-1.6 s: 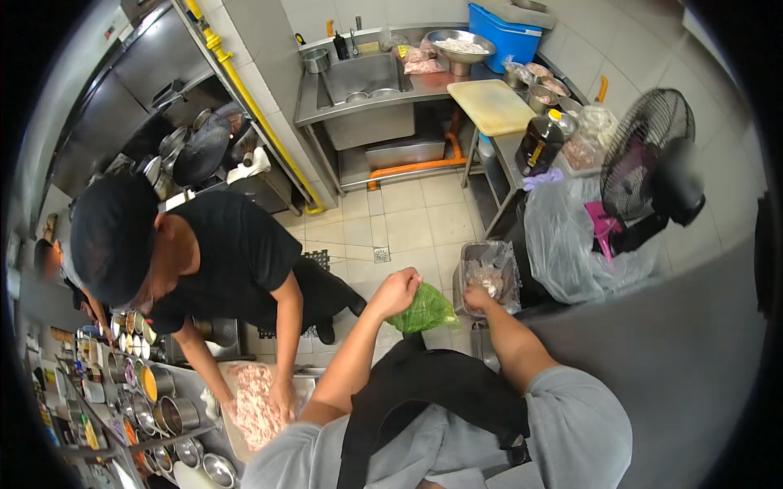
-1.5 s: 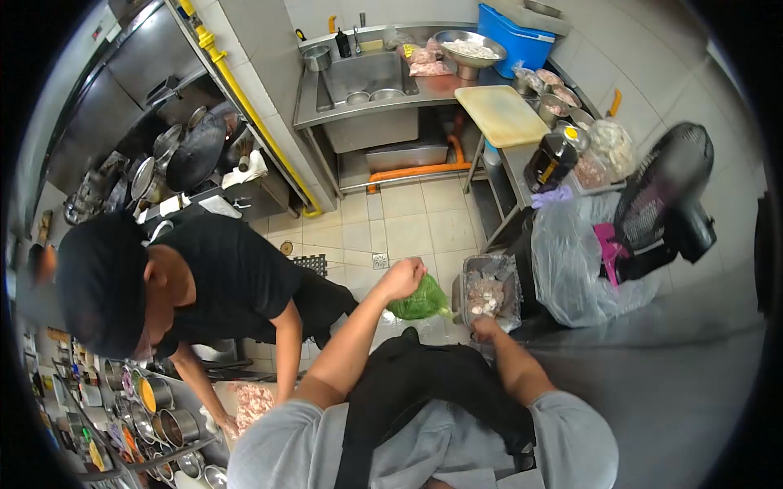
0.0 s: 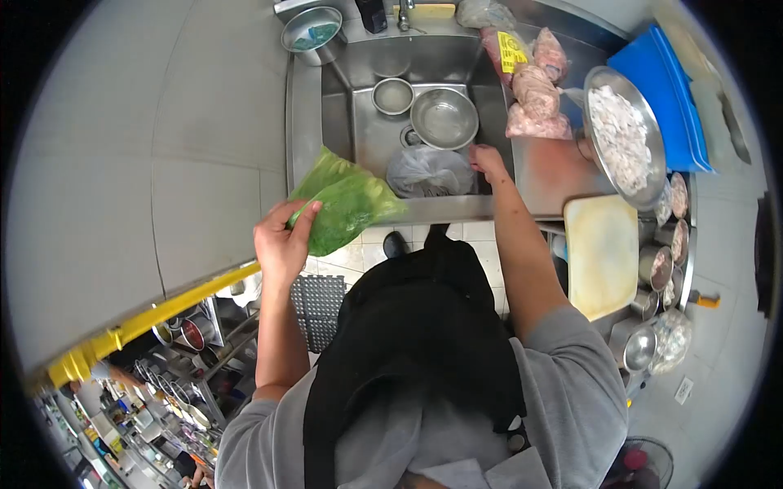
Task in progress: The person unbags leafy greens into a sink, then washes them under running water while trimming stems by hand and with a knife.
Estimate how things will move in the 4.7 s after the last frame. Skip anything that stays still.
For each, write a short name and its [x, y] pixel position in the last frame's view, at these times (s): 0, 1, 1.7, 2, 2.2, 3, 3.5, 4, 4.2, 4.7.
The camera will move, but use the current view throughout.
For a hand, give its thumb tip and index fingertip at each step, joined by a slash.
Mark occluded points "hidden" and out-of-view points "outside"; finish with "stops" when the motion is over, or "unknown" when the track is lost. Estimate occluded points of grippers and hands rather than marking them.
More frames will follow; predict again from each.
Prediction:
green plastic bag: [343, 203] [334, 175] [360, 159] [374, 152] [394, 161] [402, 156] [411, 159] [421, 109] [440, 101] [421, 59]
pile of leafy greens: [341, 209] [331, 199] [354, 177] [374, 175] [395, 179] [406, 158] [411, 155] [427, 113] [434, 114] [417, 105]
round steel colander: [443, 119] [436, 113] [538, 31] stops
left hand: [311, 206]/[302, 205] [304, 150]/[300, 153] [336, 124]/[330, 125] [366, 123]/[362, 120] [377, 129]/[374, 130] [367, 129]/[348, 147] [362, 123]/[349, 135] [380, 61]/[370, 79] [441, 41]/[426, 57] [433, 17]/[415, 34]
right hand: [471, 145]/[469, 147] [471, 106]/[476, 102] [482, 53]/[475, 56] [377, 135]/[367, 123] [382, 151]/[386, 145] [451, 138]/[456, 138] [471, 139]/[466, 135] [480, 96]/[470, 96] [477, 95]/[472, 99] [434, 105]/[444, 91]

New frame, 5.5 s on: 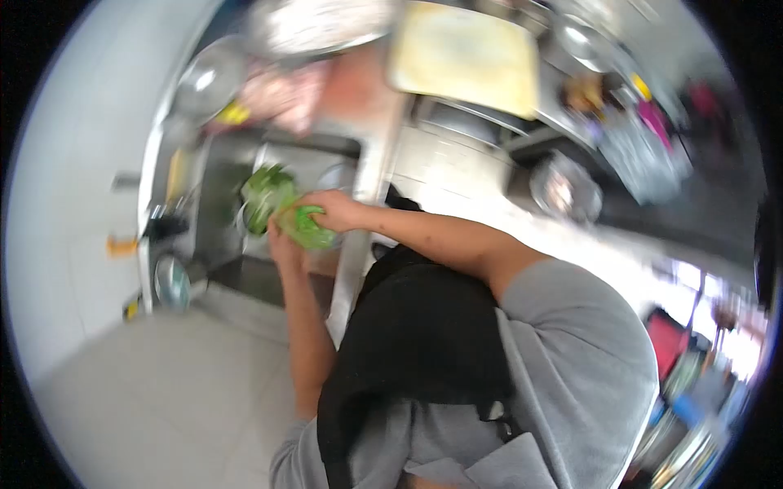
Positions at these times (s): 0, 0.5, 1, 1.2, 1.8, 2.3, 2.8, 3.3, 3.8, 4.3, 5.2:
green plastic bag: [307, 226] [569, 190] [557, 192] [557, 192] hidden hidden hidden hidden hidden hidden hidden
left hand: [289, 215]/[282, 208] [304, 238]/[301, 235] [320, 246]/[319, 246] [321, 251]/[319, 249] [298, 246]/[298, 242] [289, 266]/[290, 261] [243, 226]/[247, 220] [234, 218]/[239, 214] [260, 231]/[266, 228] [232, 207]/[238, 204] [229, 207]/[225, 208]
right hand: [316, 218]/[301, 204] [581, 190]/[574, 187] [592, 185]/[596, 180] [566, 185]/[567, 182] [248, 211]/[257, 206] [179, 185]/[177, 189] [224, 204]/[222, 209] [253, 203]/[253, 200] [261, 212]/[258, 203] [244, 200]/[245, 196] [229, 206]/[227, 203]

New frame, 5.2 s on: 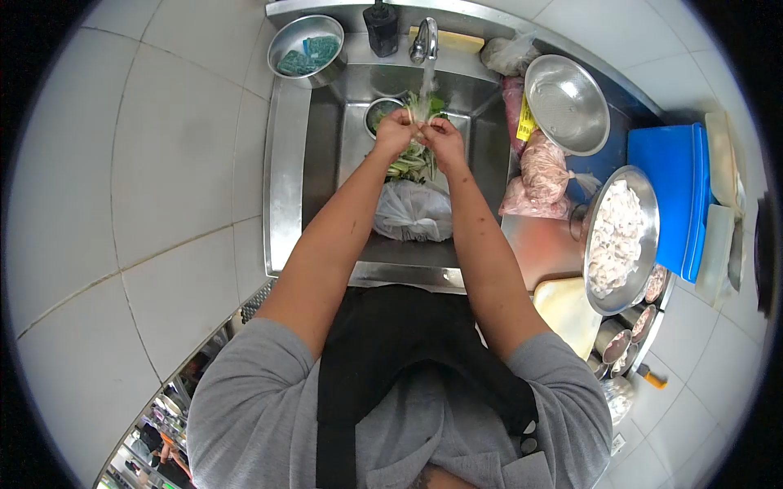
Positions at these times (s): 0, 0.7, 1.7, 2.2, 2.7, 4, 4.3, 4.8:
leafy green stalk: [418, 115] [433, 132] [427, 143] [429, 141] [424, 138] [430, 137] [430, 141] [435, 119]
left hand: [421, 125]/[418, 120] [420, 113]/[424, 110] [429, 126]/[426, 125] [424, 121]/[425, 119] [411, 110]/[417, 115] [430, 121]/[428, 106] [421, 128]/[425, 121] [421, 140]/[428, 138]
right hand: [422, 126]/[425, 123] [444, 155]/[448, 148] [434, 117]/[432, 110] [433, 111]/[426, 108] [428, 109]/[420, 107] [428, 116]/[425, 103] [437, 123]/[426, 114] [433, 139]/[439, 140]

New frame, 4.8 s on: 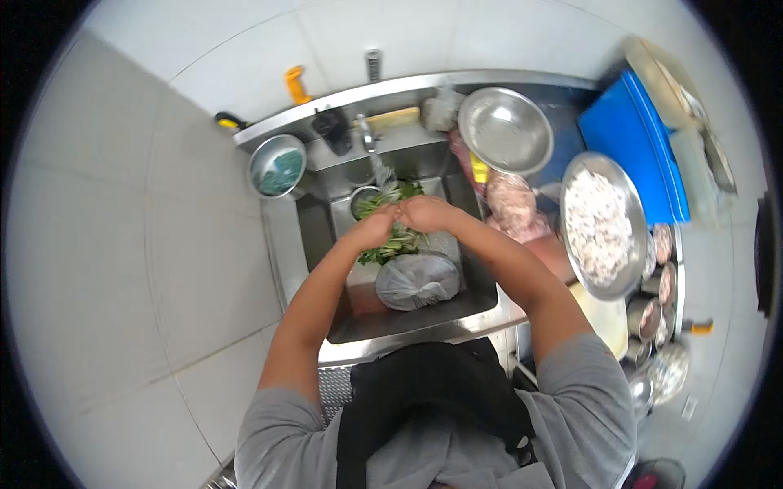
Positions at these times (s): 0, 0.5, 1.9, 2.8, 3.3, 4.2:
leafy green stalk: [401, 196] [413, 196] [383, 230] [491, 128] stops
left hand: [393, 219]/[398, 215] [406, 215]/[409, 211] [396, 197]/[399, 203] [531, 255]/[534, 244] [403, 214]/[407, 217] [359, 282]/[360, 268]
right hand: [400, 216]/[407, 213] [416, 205]/[411, 213] [471, 242]/[462, 243] [530, 445]/[534, 442] [514, 380]/[511, 372] [400, 225]/[405, 215]

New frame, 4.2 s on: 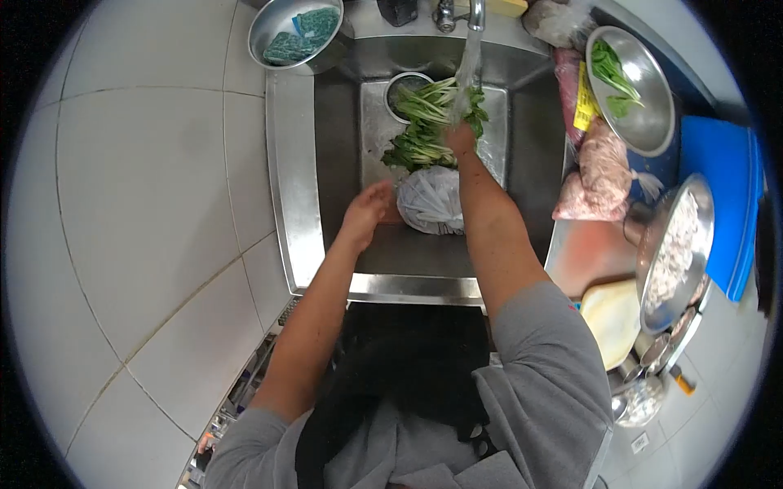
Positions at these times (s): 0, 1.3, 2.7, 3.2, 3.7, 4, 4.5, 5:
orange-handled knife: outside outside outside outside hidden outside [432, 111] [450, 181]
leafy green stalk: [431, 99] [431, 91] [445, 115] [386, 144] [367, 154] [372, 117] [423, 109] [404, 125]
left hand: [384, 202]/[389, 182] [461, 113]/[455, 102] [474, 144]/[469, 129] [378, 155]/[376, 139] [341, 142]/[359, 142] [349, 111]/[371, 120] [428, 142]/[420, 135] [401, 147]/[395, 144]
right hand: [446, 130]/[455, 120] [475, 121]/[479, 113] [489, 131]/[475, 114] outside unknown

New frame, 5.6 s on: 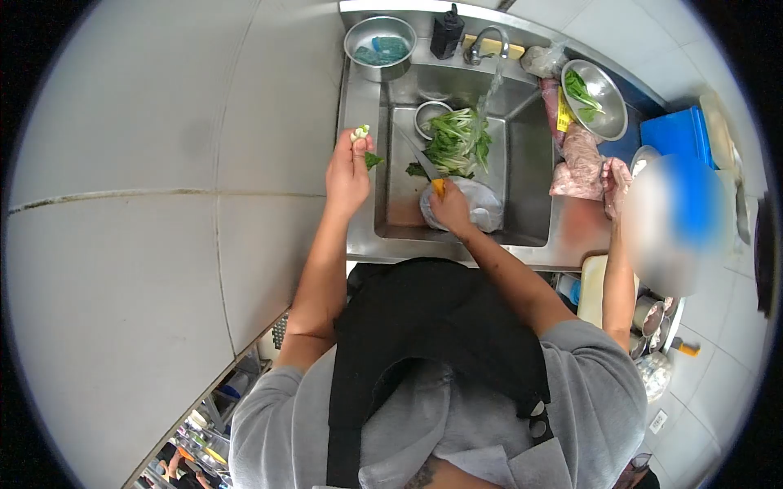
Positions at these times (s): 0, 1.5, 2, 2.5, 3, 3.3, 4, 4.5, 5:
orange-handled knife: [425, 164] hidden hidden hidden hidden hidden [365, 230] stops
leafy green stalk: [365, 147] [356, 158] [363, 163] [373, 159] [386, 156] [383, 155] [382, 140] [409, 120] [595, 83]
left hand: [363, 138]/[367, 136] [351, 154]/[360, 149] [360, 159]/[370, 152] [367, 154]/[377, 149] [383, 143]/[389, 139] [381, 140]/[385, 134] [379, 122]/[384, 116] [400, 123]/[394, 109] [407, 152]/[409, 145]
right hand: [433, 192]/[442, 184] [422, 202]/[426, 211] [430, 208]/[431, 214] [441, 210]/[442, 213] [427, 184]/[428, 190] [407, 158]/[402, 151] [376, 154]/[381, 135] [405, 115]/[410, 104] [612, 77]/[604, 73]

